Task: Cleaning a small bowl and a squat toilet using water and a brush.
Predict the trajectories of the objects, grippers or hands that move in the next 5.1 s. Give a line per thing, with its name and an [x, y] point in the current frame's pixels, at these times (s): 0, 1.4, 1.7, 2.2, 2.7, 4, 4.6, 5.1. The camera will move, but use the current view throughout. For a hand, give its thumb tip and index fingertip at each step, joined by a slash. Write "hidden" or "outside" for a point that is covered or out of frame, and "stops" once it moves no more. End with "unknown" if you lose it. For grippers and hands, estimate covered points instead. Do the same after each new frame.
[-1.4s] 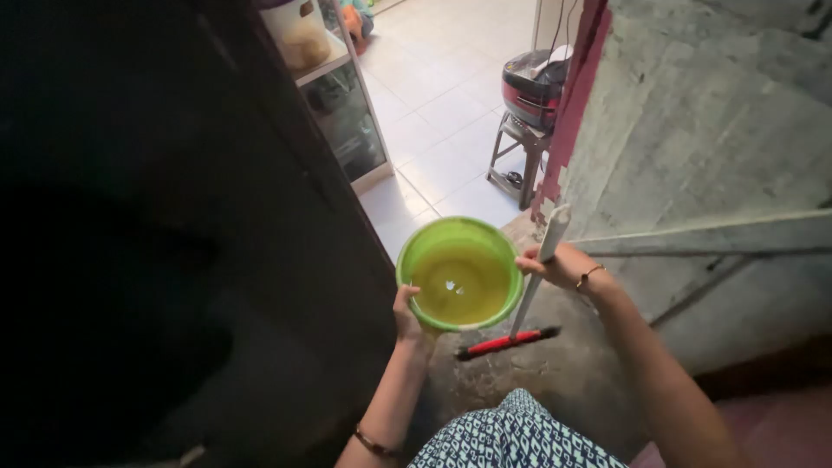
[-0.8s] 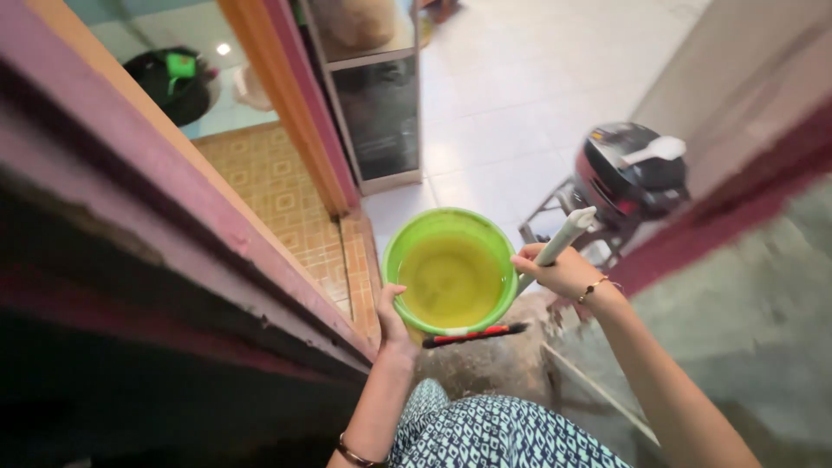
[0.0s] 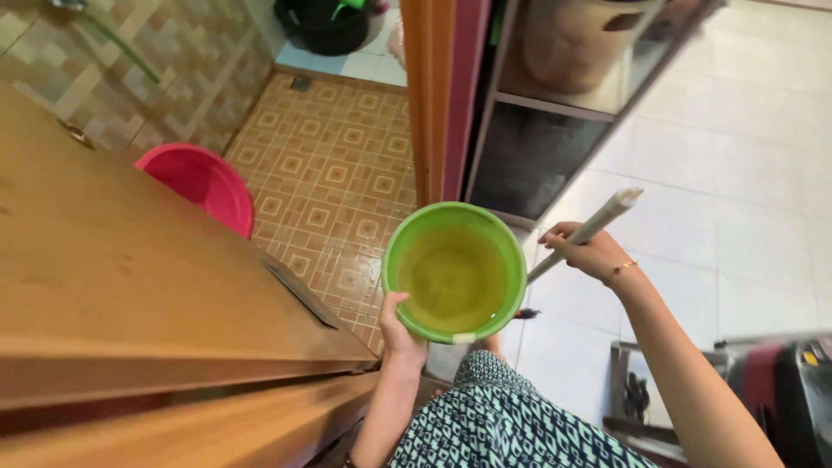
small green plastic bowl: [454, 273] [313, 128] [281, 89] outside outside outside [434, 35] [437, 35]
long-handled floor brush with red head: [559, 254] [458, 210] hidden hidden hidden hidden hidden hidden
left hand: [402, 293]/[412, 274] [287, 154]/[286, 158] [236, 103]/[252, 107] outside outside outside [417, 31]/[417, 29] [410, 37]/[411, 25]
right hand: [547, 238]/[543, 242] [447, 188]/[446, 197] [333, 60]/[323, 86] [317, 3]/[313, 32] outside outside [439, 38]/[442, 47] [436, 31]/[450, 41]

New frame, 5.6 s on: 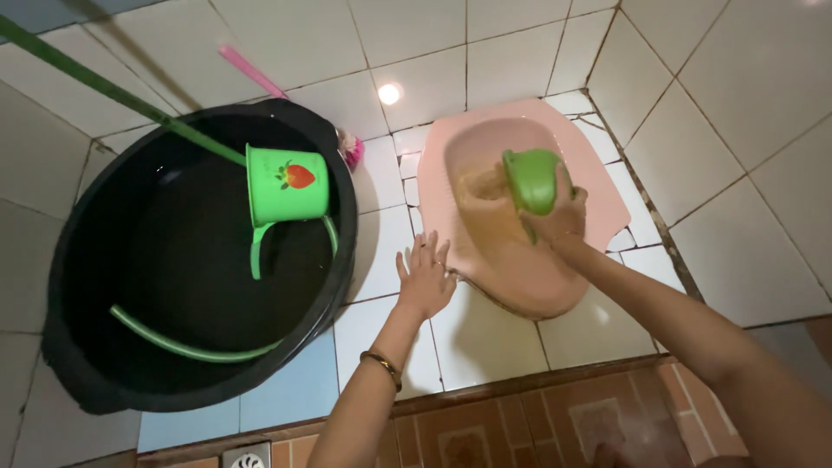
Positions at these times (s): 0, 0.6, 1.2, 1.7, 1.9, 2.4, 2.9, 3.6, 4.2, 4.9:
small green plastic bowl: [538, 183] [500, 183] [412, 292] [406, 300] [406, 306] [407, 285] [406, 294] [391, 309] stops
green water dipper with strawberry print: [287, 186] [287, 186] [287, 186] [287, 186] [287, 186] [300, 181] [253, 214] [288, 231] [443, 245] [435, 239]
left hand: [453, 275]/[443, 241] [433, 336]/[423, 289] [371, 318]/[367, 316] [372, 332]/[358, 326] [378, 330]/[368, 326] [379, 333]/[375, 319] [376, 332]/[372, 321] [386, 335]/[348, 307] [406, 286]/[414, 286] [403, 285]/[415, 293]
right hand: [522, 215]/[567, 163] [506, 233]/[508, 174] [451, 283]/[450, 273] [446, 258]/[449, 249] [337, 272]/[324, 258] [249, 235]/[265, 240] [281, 267]/[290, 246] [327, 261]/[333, 280] [475, 288]/[478, 277] [470, 286]/[474, 268]

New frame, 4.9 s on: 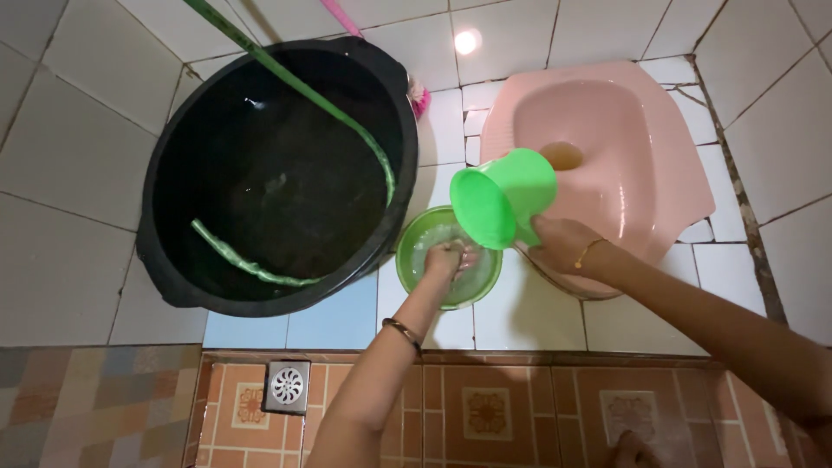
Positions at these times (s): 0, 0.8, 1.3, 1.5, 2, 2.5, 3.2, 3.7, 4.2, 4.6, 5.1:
green water dipper with strawberry print: [503, 198] [550, 207] [737, 250] [734, 243] [636, 139] [349, 154] [351, 119] [645, 194] [695, 279] [696, 257] [711, 240]
left hand: [460, 241]/[471, 250] [459, 286]/[459, 244] [482, 278]/[467, 237] [481, 283]/[466, 243] [483, 281]/[467, 238] [488, 284]/[473, 250] [482, 281]/[464, 238] stops
right hand: [534, 250]/[540, 233] [591, 255]/[575, 254] [689, 301]/[690, 302] [677, 302]/[683, 306] [630, 248]/[629, 210] [382, 191]/[378, 181] [433, 165]/[412, 168] [742, 284]/[710, 269] [762, 322]/[770, 333] [711, 308]/[712, 314] [689, 308]/[711, 284]

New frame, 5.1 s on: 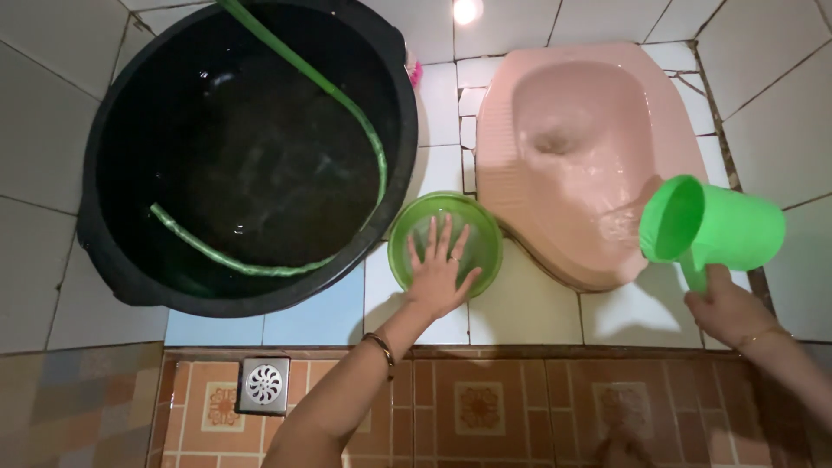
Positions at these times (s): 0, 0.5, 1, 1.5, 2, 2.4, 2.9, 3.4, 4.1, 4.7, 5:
small green plastic bowl: [445, 246] [445, 246] [445, 246] [445, 246] [445, 246] [445, 246] [445, 246] [442, 246] [441, 245] [445, 253] [478, 269]
green water dipper with strawberry print: [710, 227] [659, 148] [325, 133] [310, 125] [610, 152] [712, 254] [628, 230] [536, 201] [442, 119] stops
left hand: [478, 269]/[463, 224] [480, 269]/[463, 224] [480, 269]/[464, 236] [481, 269]/[465, 224] [524, 218]/[515, 202] [604, 218]/[610, 226] [520, 300]/[517, 295] [399, 278]/[401, 278] [404, 284]/[391, 257] [402, 287]/[390, 258] [425, 302]/[409, 266]
right hand: [687, 296]/[708, 272] [672, 265]/[668, 221] [372, 184]/[369, 180] [379, 164]/[379, 162] [703, 223]/[704, 235] [743, 311]/[735, 307] [704, 293]/[690, 275] [566, 263]/[562, 227] [466, 155]/[457, 159] [480, 268]/[491, 243] [523, 287]/[523, 264]

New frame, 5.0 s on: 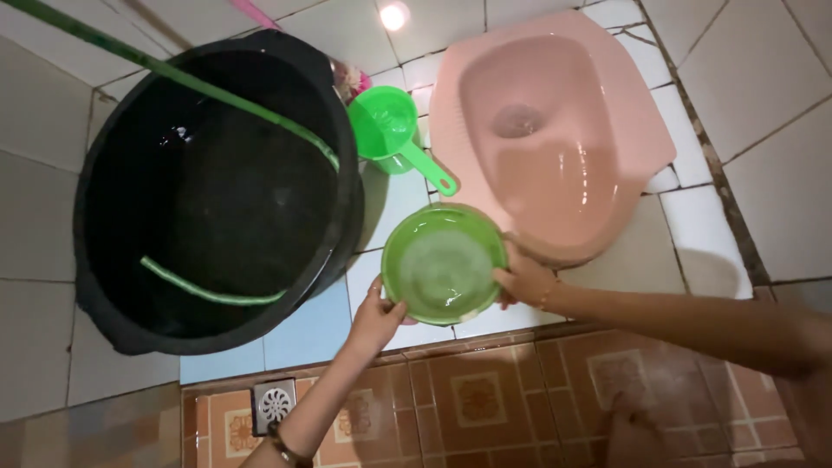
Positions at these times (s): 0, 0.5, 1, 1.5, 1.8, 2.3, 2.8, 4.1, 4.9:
small green plastic bowl: [445, 264] [524, 268] [537, 237] [439, 277] [409, 268] [407, 247] [425, 251] [428, 246] [436, 252]
green water dipper with strawberry print: [386, 129] [386, 129] [386, 129] [386, 129] [383, 128] [394, 148] [456, 168] [707, 226] [657, 233]
left hand: [403, 304]/[384, 272] [497, 236]/[496, 237] [519, 189]/[533, 198] [402, 321]/[387, 302] [379, 311]/[360, 296] [381, 285]/[369, 273] [393, 284]/[385, 274] [402, 274]/[400, 273] [386, 259]/[382, 251]
right hand: [494, 273]/[494, 250] [573, 245]/[582, 262] [575, 235]/[592, 241] [488, 270]/[500, 271] [409, 176]/[429, 179] [432, 185]/[437, 191] [520, 224]/[516, 199] [746, 318]/[737, 318] [311, 20]/[288, 11]

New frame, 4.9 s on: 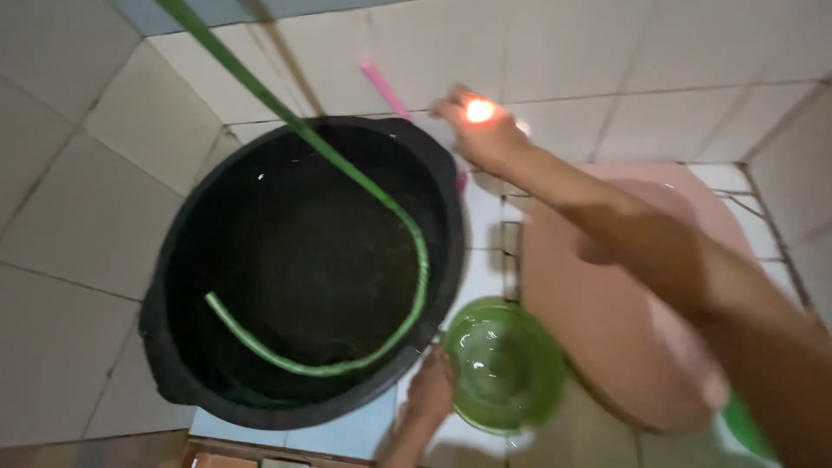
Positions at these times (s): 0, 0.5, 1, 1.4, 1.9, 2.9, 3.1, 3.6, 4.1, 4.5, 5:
small green plastic bowl: [502, 365] [495, 365] [507, 370] [490, 359] [497, 367] [493, 358] [489, 355] stops
pink toilet brush: [408, 120] [453, 154] [498, 190] [535, 219] [575, 411] [536, 363] [507, 364] [524, 356] [526, 357] [505, 382] [479, 360]
left hand: [445, 356]/[439, 345] [431, 359]/[436, 362] [452, 363]/[443, 353] [442, 375]/[430, 361] [455, 394]/[436, 351] [451, 381]/[429, 345] [451, 380]/[427, 344] [451, 376]/[426, 340] [449, 375]/[428, 339] [448, 374]/[431, 337] [450, 373]/[438, 335]
right hand: [461, 128]/[441, 116] [400, 101]/[398, 96] unknown

